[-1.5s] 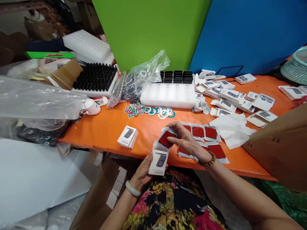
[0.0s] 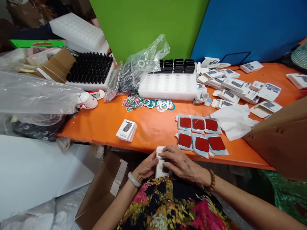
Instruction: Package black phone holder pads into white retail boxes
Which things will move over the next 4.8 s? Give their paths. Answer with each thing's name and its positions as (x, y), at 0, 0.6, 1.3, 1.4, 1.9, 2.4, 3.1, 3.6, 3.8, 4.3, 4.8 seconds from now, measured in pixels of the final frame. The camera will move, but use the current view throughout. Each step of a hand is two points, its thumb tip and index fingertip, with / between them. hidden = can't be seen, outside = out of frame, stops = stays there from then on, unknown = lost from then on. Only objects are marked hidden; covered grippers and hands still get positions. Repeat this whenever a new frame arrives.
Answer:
white retail box: (162, 165) (163, 165) (164, 165) (163, 166) (163, 168) (163, 169) (161, 155) (133, 133) (125, 126) (123, 128) (123, 128)
white retail box: (222, 104) (222, 104) (222, 104) (222, 104) (222, 104) (222, 104) (222, 104) (222, 104) (224, 98) (178, 126) (161, 151)
left hand: (159, 159)/(166, 150) (160, 159)/(160, 153) (161, 153)/(156, 147) (162, 155)/(159, 151) (160, 155)/(159, 156) (161, 161)/(158, 161) (164, 158)/(157, 142) unknown
right hand: (165, 161)/(159, 156) (170, 158)/(169, 152) (166, 154)/(168, 149) (165, 155)/(166, 155) (163, 156)/(164, 158) (163, 159)/(162, 159) (164, 147)/(163, 147) (215, 101)/(209, 102) (218, 101)/(215, 104) (184, 116)/(185, 120) (186, 138)/(183, 132)

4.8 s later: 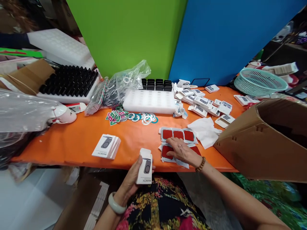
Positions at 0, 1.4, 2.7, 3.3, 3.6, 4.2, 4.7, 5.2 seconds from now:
white retail box: (145, 167) (147, 175) (151, 183) (152, 182) (152, 178) (152, 183) (152, 181) (152, 185)
wrapped pad with red backing: (167, 152) (153, 152) (152, 166) hidden hidden hidden hidden hidden
left hand: (144, 155)/(151, 159) (141, 160)/(154, 164) (150, 177)/(158, 166) (148, 179)/(145, 165) (150, 184)/(151, 171) (149, 177)/(150, 176) (149, 171)/(146, 166) (149, 174)/(148, 174)
right hand: (168, 151)/(166, 145) (155, 149)/(155, 139) (152, 167)/(147, 158) (151, 178)/(151, 172) (147, 185)/(150, 180) (155, 174)/(154, 177) (155, 171)/(156, 164) (154, 173)/(153, 175)

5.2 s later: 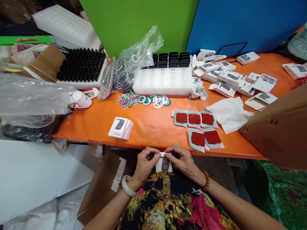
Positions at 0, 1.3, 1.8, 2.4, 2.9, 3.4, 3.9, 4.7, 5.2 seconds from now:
white retail box: (164, 164) (134, 131) (118, 124) (116, 127) stops
white retail box: (223, 89) (223, 89) (223, 84) (207, 82) (155, 139) (151, 142) (153, 141) (159, 155) (163, 161)
wrapped pad with red backing: (181, 118) (181, 118) (181, 118) (181, 118) (181, 118) (171, 123) (168, 138) (166, 134) (167, 143)
left hand: (160, 154)/(160, 154) (139, 135)/(132, 121) (118, 134)/(125, 127) (156, 133)/(148, 119) (159, 134)/(157, 129) (150, 137)/(149, 128) (150, 134)/(158, 134) (153, 152)/(165, 146) (158, 160)/(166, 149)
right hand: (166, 154)/(165, 155) (161, 134)/(161, 124) (220, 92)/(220, 87) (209, 81)/(206, 85) (177, 118)/(175, 107) (172, 125)/(167, 116) (166, 137)/(161, 129) (166, 133)/(169, 124) (165, 145)/(161, 134)

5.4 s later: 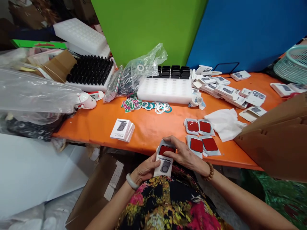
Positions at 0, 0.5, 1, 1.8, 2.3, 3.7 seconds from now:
left hand: (162, 163)/(167, 154) (161, 167)/(155, 150) (164, 164)/(163, 156) (161, 163)/(162, 164) (161, 158)/(162, 162) (160, 156)/(159, 159)
right hand: (165, 151)/(163, 142) (164, 160)/(159, 155) (167, 152)/(170, 155) (167, 157)/(169, 160) (167, 161)/(167, 157) (164, 155)/(166, 158)

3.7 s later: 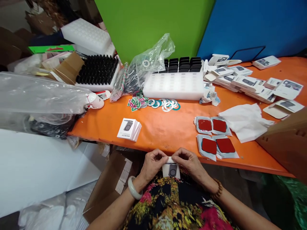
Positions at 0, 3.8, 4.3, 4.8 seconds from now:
white retail box: (171, 169) (149, 135) stops
left hand: (168, 157)/(167, 160) (219, 147)/(217, 145) outside (216, 156)/(215, 159)

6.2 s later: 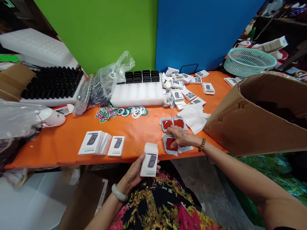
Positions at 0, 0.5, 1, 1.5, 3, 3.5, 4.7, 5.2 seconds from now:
white retail box: (150, 161) (145, 161) (144, 168) (147, 172) (146, 176) (145, 176) (145, 176) (119, 144)
wrapped pad with red backing: (171, 144) (162, 134) (148, 145) (148, 152) hidden hidden hidden hidden
left hand: (146, 152)/(156, 158) (141, 151)/(152, 158) (140, 154)/(154, 161) (138, 157)/(156, 162) (145, 169)/(147, 171) (144, 165)/(142, 158) (145, 169)/(146, 163) (124, 146)/(120, 134)
right hand: (171, 145)/(168, 136) (162, 130)/(160, 125) (148, 143)/(148, 137) (147, 152)/(149, 146) (151, 172)/(152, 168) (147, 166)/(150, 162) (148, 165)/(150, 167) (160, 120)/(159, 115)

